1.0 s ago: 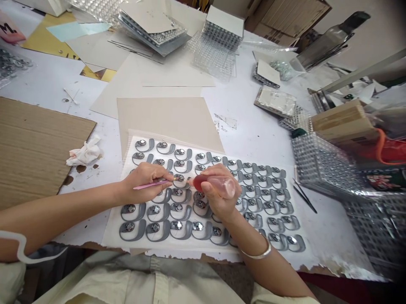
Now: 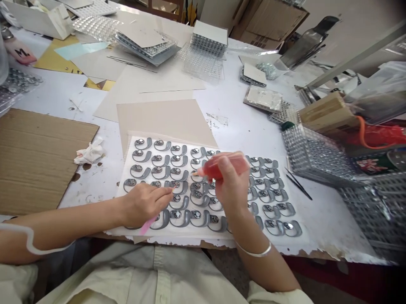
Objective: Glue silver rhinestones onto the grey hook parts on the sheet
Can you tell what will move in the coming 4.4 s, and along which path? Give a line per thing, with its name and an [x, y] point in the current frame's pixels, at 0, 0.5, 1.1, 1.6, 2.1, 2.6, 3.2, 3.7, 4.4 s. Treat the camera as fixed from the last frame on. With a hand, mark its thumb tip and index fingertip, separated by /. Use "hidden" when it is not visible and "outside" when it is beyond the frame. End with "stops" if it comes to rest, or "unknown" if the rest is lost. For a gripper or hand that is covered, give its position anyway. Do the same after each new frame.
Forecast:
red glue squeeze bottle: [222, 166] [198, 173] [197, 172] [197, 172] [200, 173] [200, 172] [201, 175] [202, 179] [198, 188]
right hand: [220, 156]/[217, 163] [189, 167]/[192, 169] [188, 167]/[191, 171] [189, 167]/[190, 173] [192, 168]/[193, 174] [191, 167]/[192, 174] [190, 170]/[193, 178] [189, 175]/[193, 181] [182, 189]/[186, 181]

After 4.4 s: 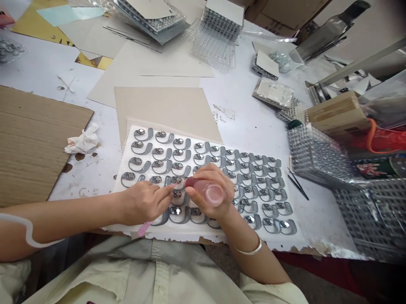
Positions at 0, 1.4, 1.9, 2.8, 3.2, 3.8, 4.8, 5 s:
red glue squeeze bottle: [204, 188] [209, 182] [206, 183] [216, 183] [235, 171] [207, 187] [202, 186] [206, 184]
pink pick tool: [152, 218] [149, 197] [148, 189] [148, 188] [144, 220] [144, 233] stops
left hand: [168, 197]/[172, 195] [167, 189]/[171, 188] [166, 187]/[170, 186] [167, 186]/[170, 184] [164, 207]/[173, 206] [164, 211]/[167, 209] stops
right hand: [186, 187]/[193, 180] [195, 178]/[199, 178] [191, 180]/[195, 176] [208, 177]/[209, 179] [234, 162]/[232, 163] [194, 182]/[197, 189] [190, 181]/[193, 189] [197, 178]/[197, 184]

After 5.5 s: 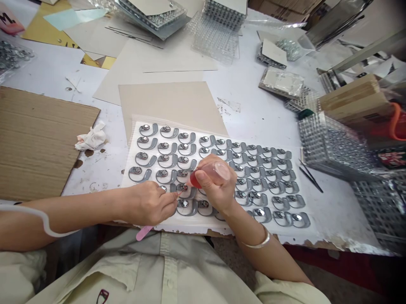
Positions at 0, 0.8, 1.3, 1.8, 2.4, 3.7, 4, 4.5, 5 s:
red glue squeeze bottle: [209, 175] [211, 175] [214, 177] [214, 179] [214, 183] [213, 185] [212, 185] [211, 184] [224, 181]
pink pick tool: [152, 223] [151, 222] [151, 223] [151, 223] [151, 214] [151, 202] [152, 199] [154, 191] [152, 187]
left hand: [173, 204]/[173, 202] [172, 204]/[174, 202] [172, 204]/[176, 202] [172, 204]/[175, 203] [166, 199]/[176, 200] [171, 197]/[175, 199] [172, 197]/[177, 197] [171, 191]/[175, 191] [174, 188]/[176, 188]
right hand: [196, 170]/[201, 179] [197, 170]/[204, 179] [198, 172]/[203, 179] [198, 175]/[203, 181] [194, 182]/[202, 184] [195, 182]/[200, 185] [195, 183]/[200, 184] [195, 182]/[199, 185] [216, 175]/[215, 178]

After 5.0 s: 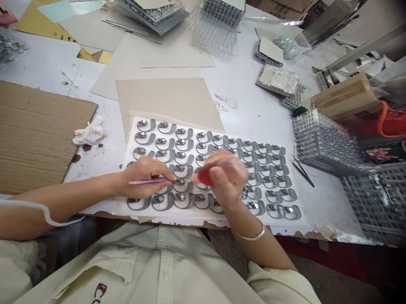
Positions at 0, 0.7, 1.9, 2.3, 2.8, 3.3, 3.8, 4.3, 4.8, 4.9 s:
red glue squeeze bottle: [219, 173] [238, 191] [270, 197] [250, 196] [253, 194] [258, 196] [235, 193] [231, 190] stops
pink pick tool: [150, 181] [148, 231] [181, 255] [183, 244] [181, 245] [178, 253] [177, 245] [176, 245] stops
left hand: [171, 181]/[174, 181] [169, 212]/[175, 210] [199, 226]/[203, 224] [197, 221]/[201, 216] [196, 222]/[199, 217] [195, 228]/[198, 221] [194, 222]/[196, 215] [192, 225]/[194, 216] [193, 220]/[195, 214] [193, 221]/[195, 214]
right hand: [212, 167]/[210, 170] [243, 186]/[232, 182] [278, 188]/[263, 184] [245, 189]/[238, 187] [253, 189]/[243, 184] [258, 190]/[246, 185] [225, 189]/[224, 188] [217, 185]/[221, 192] [218, 184]/[223, 193] [218, 184]/[225, 193]

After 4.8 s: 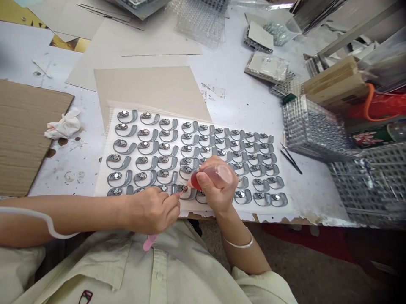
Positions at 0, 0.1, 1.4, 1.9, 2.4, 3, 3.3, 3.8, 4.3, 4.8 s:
red glue squeeze bottle: [211, 177] [211, 177] [218, 180] [217, 179] [215, 179] [215, 180] [217, 183] [217, 187] stops
pink pick tool: [155, 231] [156, 232] [155, 230] [155, 230] [155, 230] [155, 230] [154, 226] [156, 210] [156, 196] [157, 188]
left hand: [174, 210]/[177, 204] [173, 210]/[177, 204] [173, 209]/[177, 203] [173, 209]/[176, 204] [173, 210]/[175, 205] [172, 210]/[174, 206] [172, 205]/[171, 206] [171, 196]/[177, 200] [173, 191]/[179, 196] [174, 190]/[175, 193]
right hand: [197, 171]/[203, 180] [198, 171]/[204, 180] [207, 174]/[209, 177] [206, 172]/[208, 176] [202, 173]/[206, 179] [201, 175]/[206, 181] [201, 178]/[207, 182] [198, 182]/[205, 186] stops

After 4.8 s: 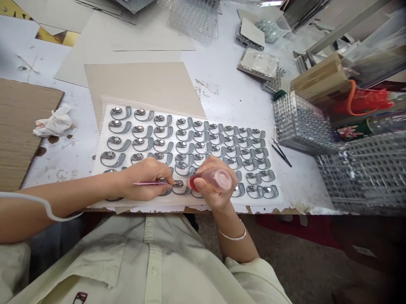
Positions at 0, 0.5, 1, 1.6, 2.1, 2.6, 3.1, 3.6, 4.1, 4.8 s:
red glue squeeze bottle: [211, 180] [209, 180] [207, 181] [206, 181] [264, 144] [232, 137] [229, 142] [229, 144] [213, 155] [217, 149]
pink pick tool: [153, 183] [153, 177] [153, 177] [153, 178] [150, 176] [160, 192] [160, 196] [160, 189] [163, 186] [159, 205]
left hand: [169, 185]/[171, 188] [169, 181]/[170, 186] [170, 181]/[171, 186] [169, 181]/[170, 186] [172, 177]/[174, 178] [172, 176]/[181, 176] [169, 177]/[174, 179] [170, 171]/[176, 173] [169, 172]/[171, 173] [174, 183]/[174, 184]
right hand: [193, 178]/[198, 181] [193, 178]/[197, 181] [192, 178]/[194, 178] [191, 178]/[194, 179] [282, 127]/[253, 134] [234, 122]/[229, 129] [228, 130]/[220, 143] [232, 127]/[225, 139] [212, 142]/[204, 153] [214, 140]/[210, 146]

